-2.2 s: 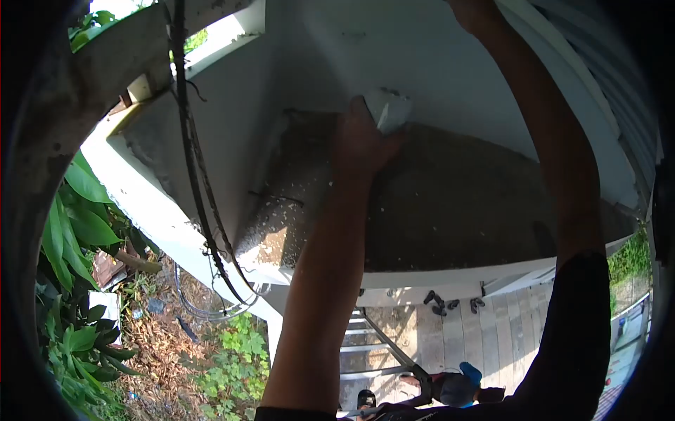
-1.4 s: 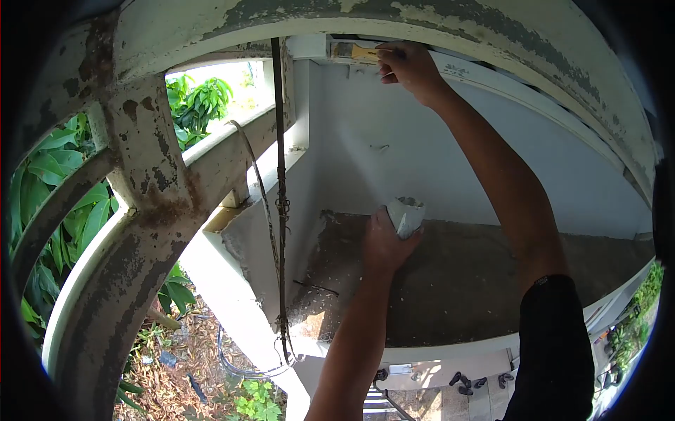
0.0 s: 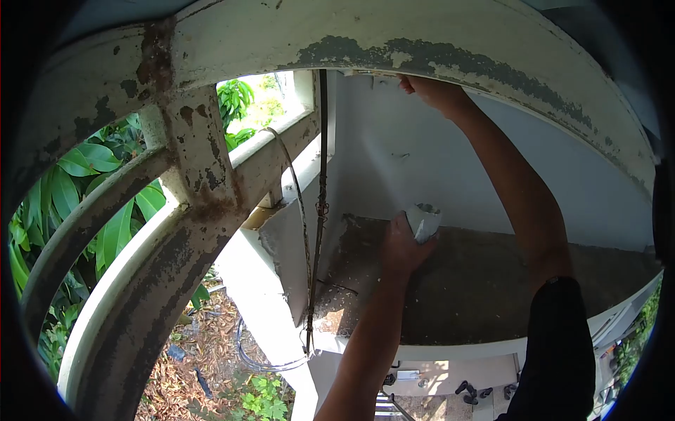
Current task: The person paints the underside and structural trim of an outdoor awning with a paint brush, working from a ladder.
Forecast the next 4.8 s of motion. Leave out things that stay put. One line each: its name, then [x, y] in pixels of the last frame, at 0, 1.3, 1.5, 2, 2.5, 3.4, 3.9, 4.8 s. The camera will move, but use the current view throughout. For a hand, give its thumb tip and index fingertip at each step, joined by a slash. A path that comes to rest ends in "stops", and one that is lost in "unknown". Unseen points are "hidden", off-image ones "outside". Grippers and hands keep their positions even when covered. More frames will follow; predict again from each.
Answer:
yellow-handled paint brush: hidden [385, 75] [409, 76] [412, 76] [389, 90] [371, 107] [362, 100] [357, 104]
left hand: [436, 236]/[406, 213] [437, 236]/[410, 216] [437, 236]/[411, 216] [439, 236]/[406, 212] [438, 236]/[408, 214] [435, 235]/[409, 209] [407, 224]/[412, 209] [408, 223]/[416, 209]
right hand: [397, 69]/[400, 77] [400, 76]/[393, 79] [414, 78]/[410, 79] [412, 73]/[405, 74] [404, 88]/[399, 94] [373, 111]/[364, 112] [368, 110]/[360, 110] [365, 119]/[357, 116]

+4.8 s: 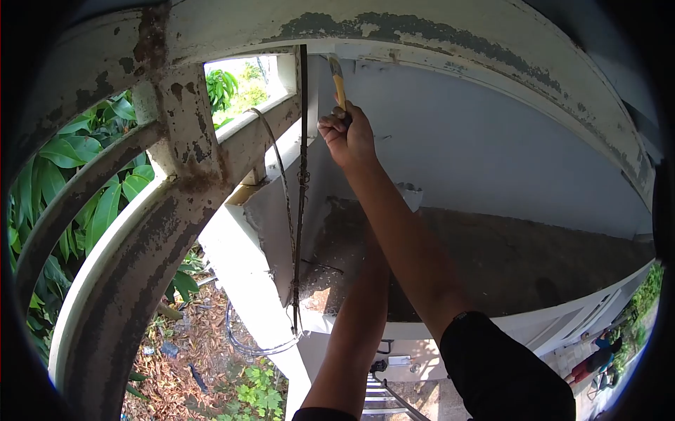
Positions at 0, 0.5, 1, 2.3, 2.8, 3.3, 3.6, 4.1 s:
yellow-handled paint brush: [339, 86] [329, 96] [323, 91] [440, 165] [431, 181] [433, 185] [433, 185] [439, 178]
left hand: [391, 201]/[399, 188] [393, 195]/[400, 182] [389, 200]/[395, 187] [424, 212]/[393, 187] stops
right hand: [346, 100]/[338, 98] [338, 103]/[332, 105] [336, 94]/[326, 93] [462, 149]/[458, 155] [434, 177]/[437, 176] [434, 180]/[437, 179] [436, 178]/[439, 178] [455, 169]/[456, 169]

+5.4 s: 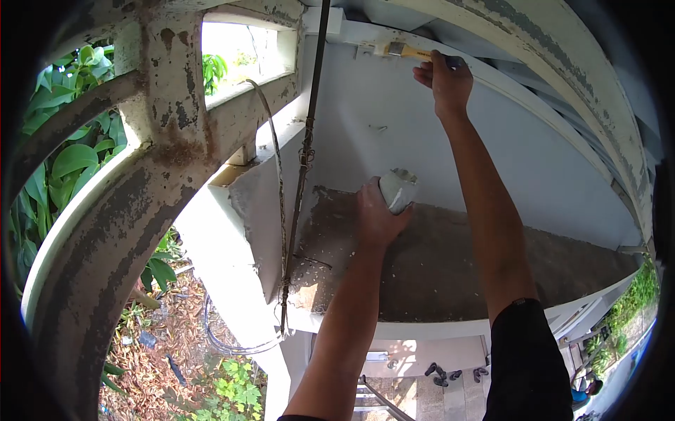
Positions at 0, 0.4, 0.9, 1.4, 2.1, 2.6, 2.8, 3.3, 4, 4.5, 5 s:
yellow-handled paint brush: [418, 54] [409, 35] [389, 32] [387, 38] [422, 40] [418, 39] [464, 63] [476, 71] [436, 49] [481, 150] [472, 195]
left hand: [408, 204]/[380, 179] [411, 205]/[382, 179] [412, 207]/[383, 178] [415, 208]/[387, 180] [417, 210]/[388, 180] [418, 210]/[390, 182] [419, 210]/[391, 181] [420, 211]/[391, 181] [420, 212]/[393, 183] [418, 210]/[388, 181] [408, 201]/[376, 174]
right hand: [435, 51]/[431, 58] [420, 30]/[421, 37] [403, 31]/[407, 37] [402, 36]/[407, 44] [431, 39]/[436, 46] [433, 39]/[436, 49] [468, 58]/[468, 68] [477, 69]/[481, 76] [444, 52]/[452, 58] [495, 155]/[493, 161] [494, 203]/[484, 204]

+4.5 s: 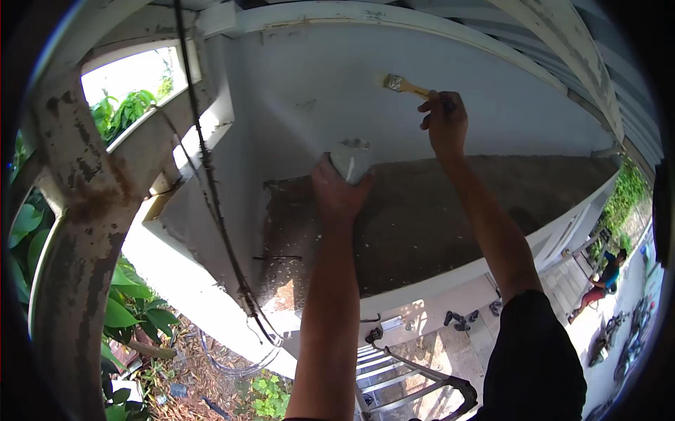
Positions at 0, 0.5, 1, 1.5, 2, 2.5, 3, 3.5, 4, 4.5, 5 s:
yellow-handled paint brush: [416, 91] [423, 140] [417, 144] [416, 146] [407, 152] [420, 151] stops
small white paint cup: [351, 160] [337, 155] [333, 156] [336, 157] [331, 156] [333, 157] [334, 158] [332, 157] stops
left hand: [370, 172]/[329, 153] [358, 166]/[317, 150] [351, 167]/[312, 151] [354, 168]/[312, 151] [351, 169]/[310, 153] [351, 167]/[311, 152] [354, 168]/[312, 153] [351, 169]/[309, 150] stops
right hand: [432, 91]/[432, 98] [449, 141]/[438, 145] [442, 141]/[431, 145] [440, 141]/[428, 146] [431, 141]/[420, 147] [419, 146]/[424, 148] stops

